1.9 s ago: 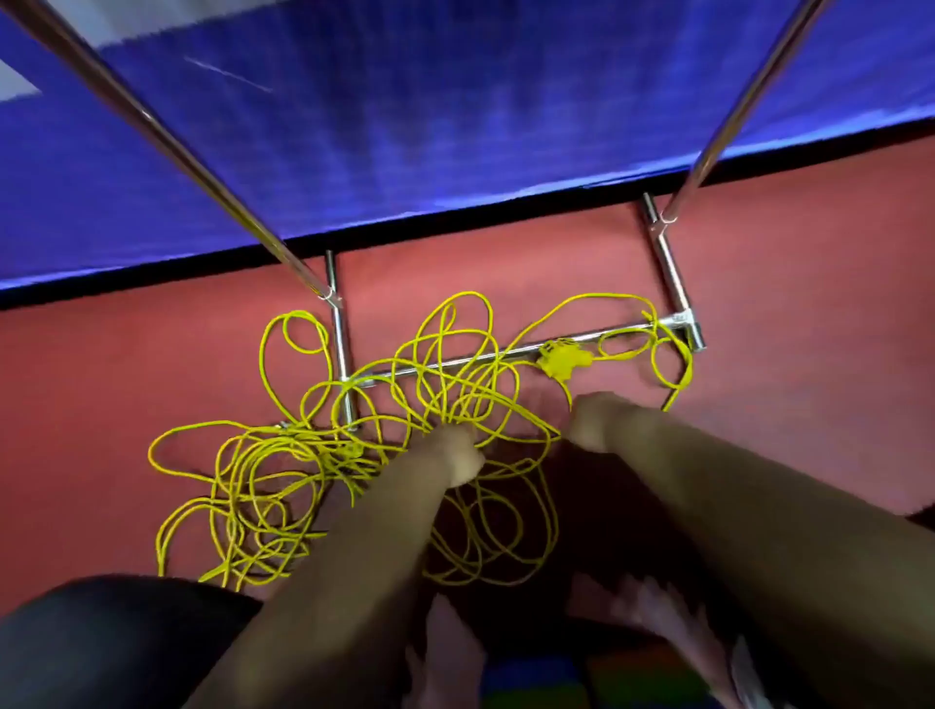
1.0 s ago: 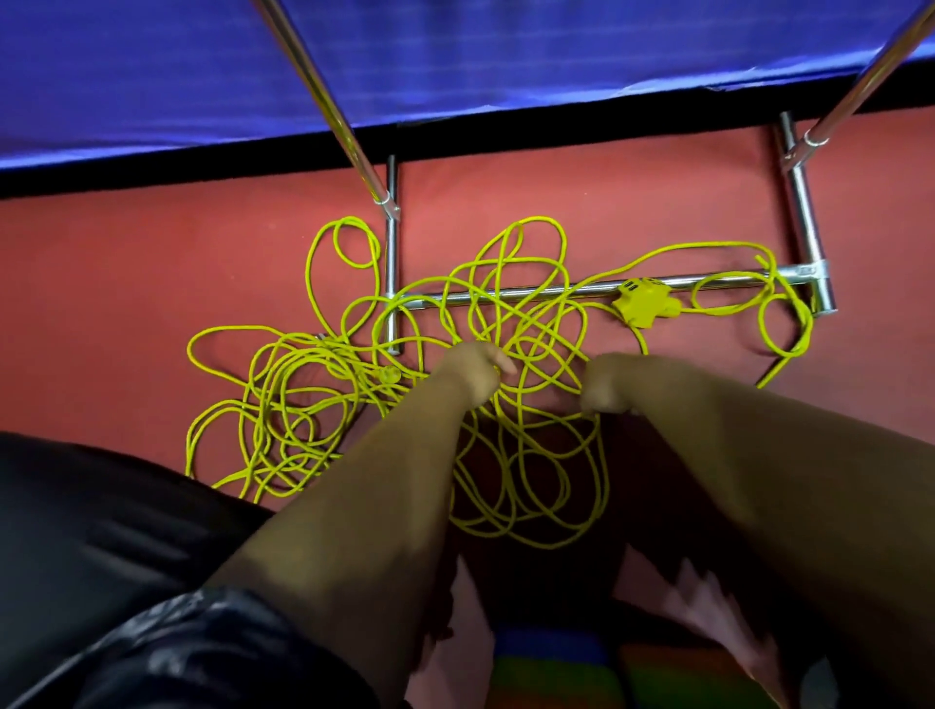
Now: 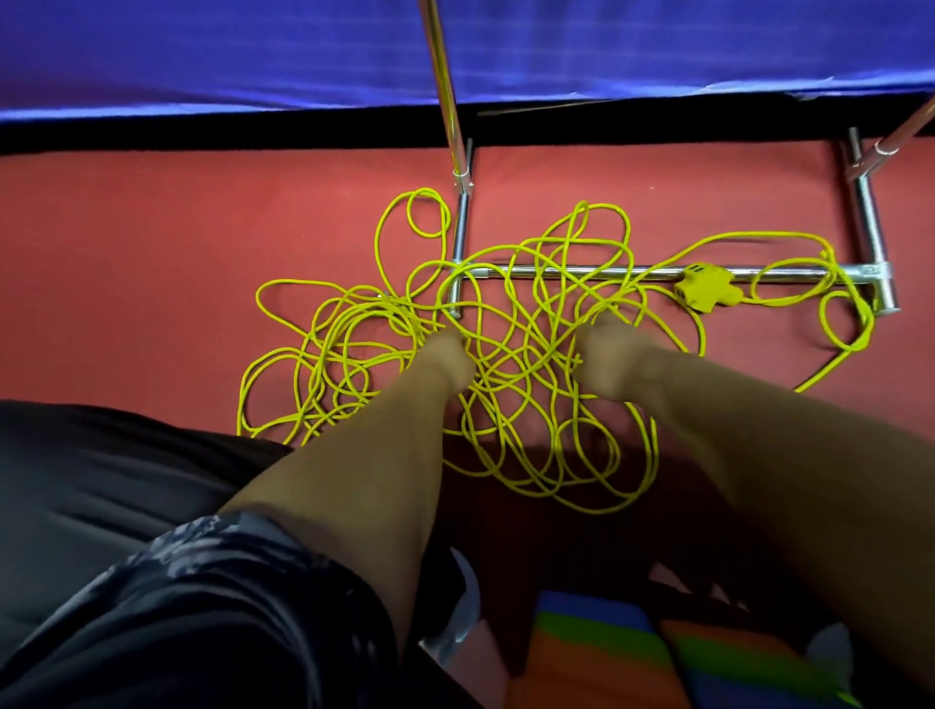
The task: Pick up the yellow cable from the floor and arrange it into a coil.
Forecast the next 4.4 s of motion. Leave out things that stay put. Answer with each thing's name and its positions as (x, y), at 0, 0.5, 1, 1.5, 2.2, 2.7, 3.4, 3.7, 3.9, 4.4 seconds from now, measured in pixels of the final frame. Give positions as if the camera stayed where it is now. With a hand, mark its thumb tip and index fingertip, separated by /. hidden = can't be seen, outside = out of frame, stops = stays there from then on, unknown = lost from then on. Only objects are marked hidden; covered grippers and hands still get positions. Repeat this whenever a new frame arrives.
yellow extension cable: (504, 355) (504, 355) (504, 355) (504, 354) (579, 339) (602, 353) (643, 348) (653, 338) (651, 329) (640, 329)
left hand: (455, 363)/(457, 348) (445, 348)/(439, 341) (473, 352)/(452, 332) (467, 350)/(459, 350) (580, 15)/(592, 47) outside outside outside outside outside
right hand: (580, 360)/(584, 345) (571, 357)/(578, 359) (585, 358)/(593, 366) (554, 327)/(566, 346) (583, 192)/(569, 160) outside outside outside outside outside

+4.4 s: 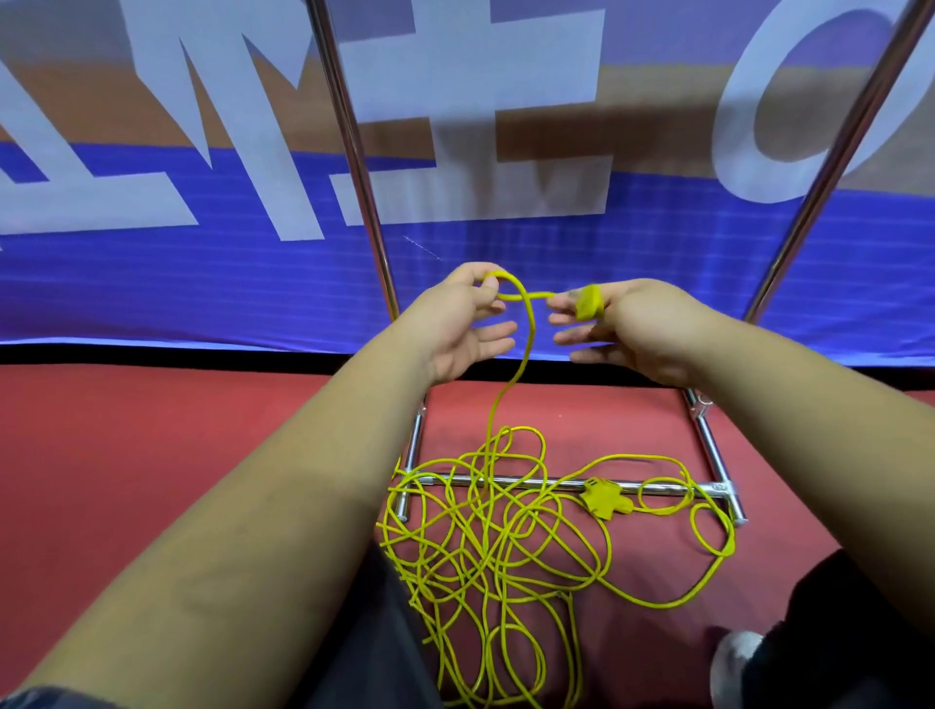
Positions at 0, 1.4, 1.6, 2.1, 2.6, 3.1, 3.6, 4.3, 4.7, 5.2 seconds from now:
yellow extension cable: (504, 541) (500, 545) (500, 543) (498, 542) (497, 535) (495, 522) (490, 528) stops
left hand: (499, 285)/(510, 282) (551, 388)/(555, 384) (513, 331)/(498, 329) (547, 370)/(541, 365) (506, 384)/(493, 370) (490, 245)/(499, 254) (469, 318)/(476, 332) (461, 334)/(466, 346) (461, 335)/(460, 322) (488, 313)/(488, 314)
right hand: (582, 324)/(549, 313) (576, 312)/(559, 315) (573, 335)/(555, 327) (560, 308)/(570, 345) (563, 272)/(545, 275) (564, 306)/(548, 300) (527, 317)/(526, 323) (589, 339)/(579, 340) (566, 355)/(588, 356) (551, 320)/(548, 324)

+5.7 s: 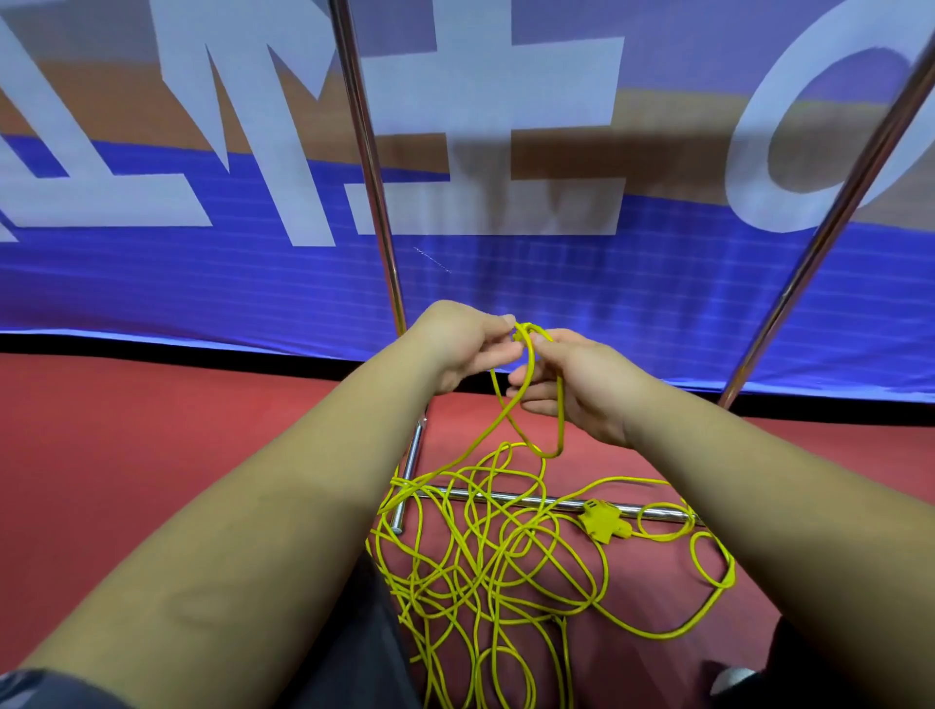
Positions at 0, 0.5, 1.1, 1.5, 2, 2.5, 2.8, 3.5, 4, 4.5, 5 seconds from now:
yellow extension cable: (494, 553) (502, 547) (513, 541) (512, 540) (517, 542) (516, 546) (521, 547) (526, 547) (525, 548) (516, 538) (513, 537)
left hand: (510, 322)/(510, 333) (498, 485)/(529, 476) (485, 519)/(526, 511) (487, 463)/(478, 469) (547, 347)/(546, 346) (528, 337)/(527, 300) (524, 405)/(527, 418) (587, 431)/(585, 451) (569, 484)/(560, 503) (428, 501)/(430, 515) (509, 363)/(507, 376)
right hand: (529, 337)/(517, 348) (593, 304)/(574, 306) (619, 276)/(598, 276) (668, 271)/(627, 265) (647, 290)/(620, 294) (605, 324)/(579, 343) (618, 296)/(585, 317) (619, 335)/(613, 356) (632, 331)/(621, 336) (685, 273)/(655, 285) (645, 308)/(624, 322)

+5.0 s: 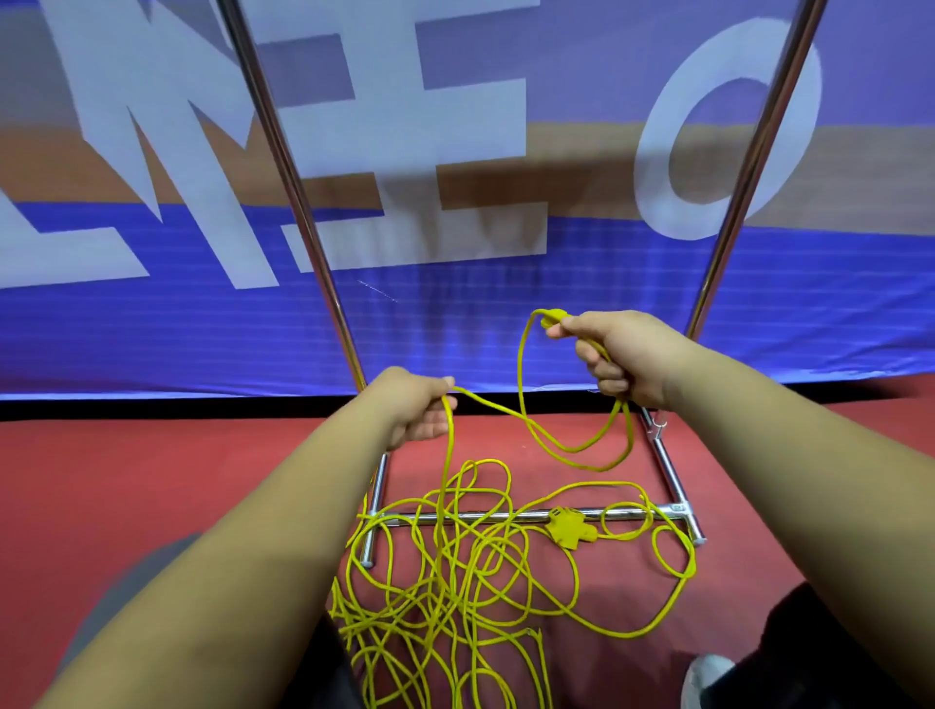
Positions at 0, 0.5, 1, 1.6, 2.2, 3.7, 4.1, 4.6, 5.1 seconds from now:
yellow extension cable: (467, 556) (471, 558) (467, 556) (464, 556) (463, 561) (482, 561) (478, 562) (486, 552) (489, 551)
left hand: (452, 385)/(451, 398) (441, 392)/(476, 377) (477, 348)/(477, 327) (453, 449)/(470, 456) (455, 340)/(460, 352) (525, 494)/(526, 508) (534, 477)/(510, 491) (462, 353)/(468, 359) (464, 342)/(447, 361)
right hand: (567, 322)/(551, 337) (564, 324)/(553, 336) (507, 370)/(525, 364) (535, 327)/(540, 335) (558, 350)/(557, 357) (536, 310)/(524, 332) (541, 306)/(531, 321) (514, 325)/(501, 351) (524, 331)/(530, 357)

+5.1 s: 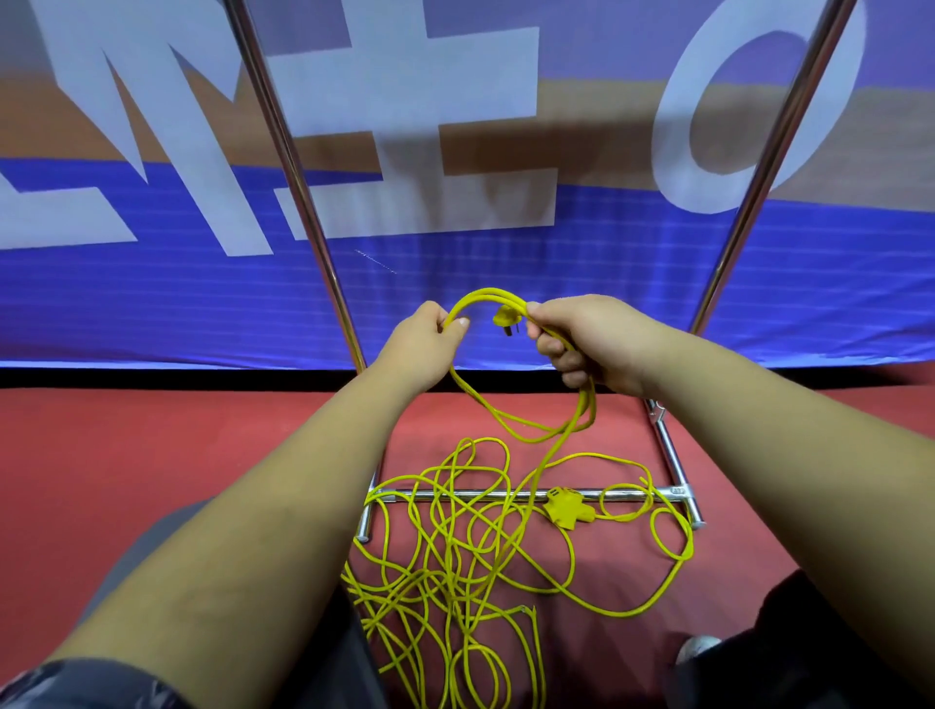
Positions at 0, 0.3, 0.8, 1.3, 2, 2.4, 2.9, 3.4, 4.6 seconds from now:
left hand: (464, 316)/(446, 337) (472, 380)/(451, 379) (471, 539)/(501, 528) (450, 417)/(443, 426) (440, 320)/(449, 337) (468, 313)/(489, 288) (461, 290)/(469, 271) (505, 409)/(515, 414) (485, 339)/(486, 330)
right hand: (529, 306)/(534, 334) (546, 283)/(543, 307) (577, 245)/(565, 267) (610, 241)/(594, 262) (587, 272)/(589, 290) (569, 317)/(567, 337) (516, 324)/(498, 331) (538, 322)/(526, 334) (518, 335)/(517, 343)

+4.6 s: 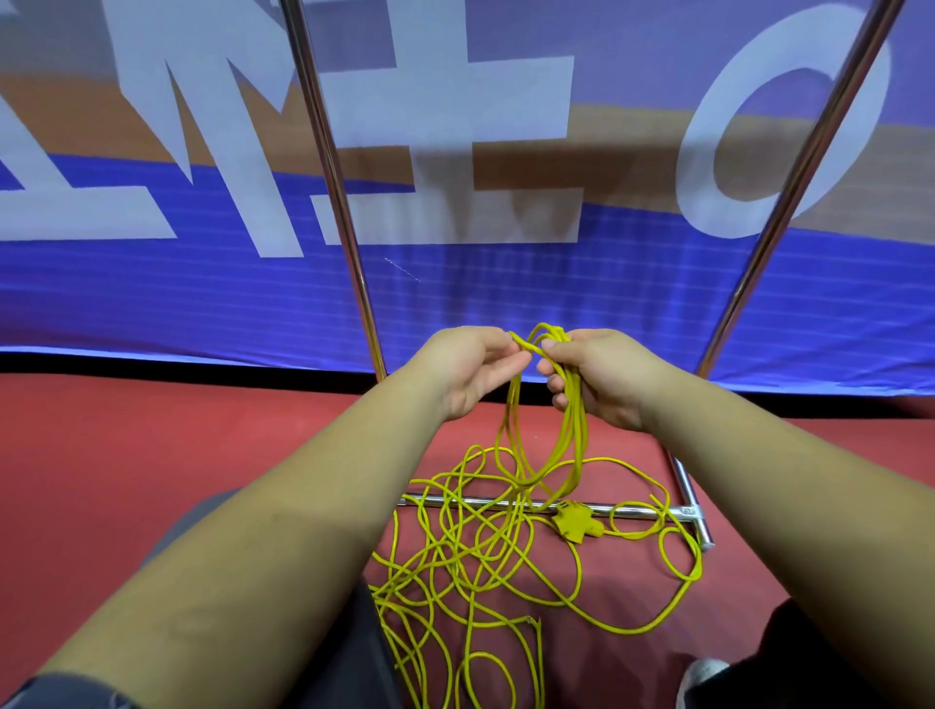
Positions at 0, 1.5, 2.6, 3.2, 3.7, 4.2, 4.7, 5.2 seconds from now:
yellow extension cable: (497, 529) (513, 519) (524, 521) (521, 520) (497, 518) (502, 512) (506, 505) (512, 486)
left hand: (510, 347)/(510, 338) (563, 445)/(560, 443) (519, 328)/(528, 326) (502, 343)/(517, 343) (433, 309)/(443, 324) (465, 372)/(445, 374) (514, 499)/(496, 435) (465, 543)/(480, 546)
right hand: (541, 345)/(540, 353) (587, 288)/(583, 308) (575, 299)/(575, 324) (555, 346)/(539, 358) (565, 280)/(553, 303) (566, 268)/(553, 290) (604, 232)/(590, 249) (639, 182)/(618, 201)

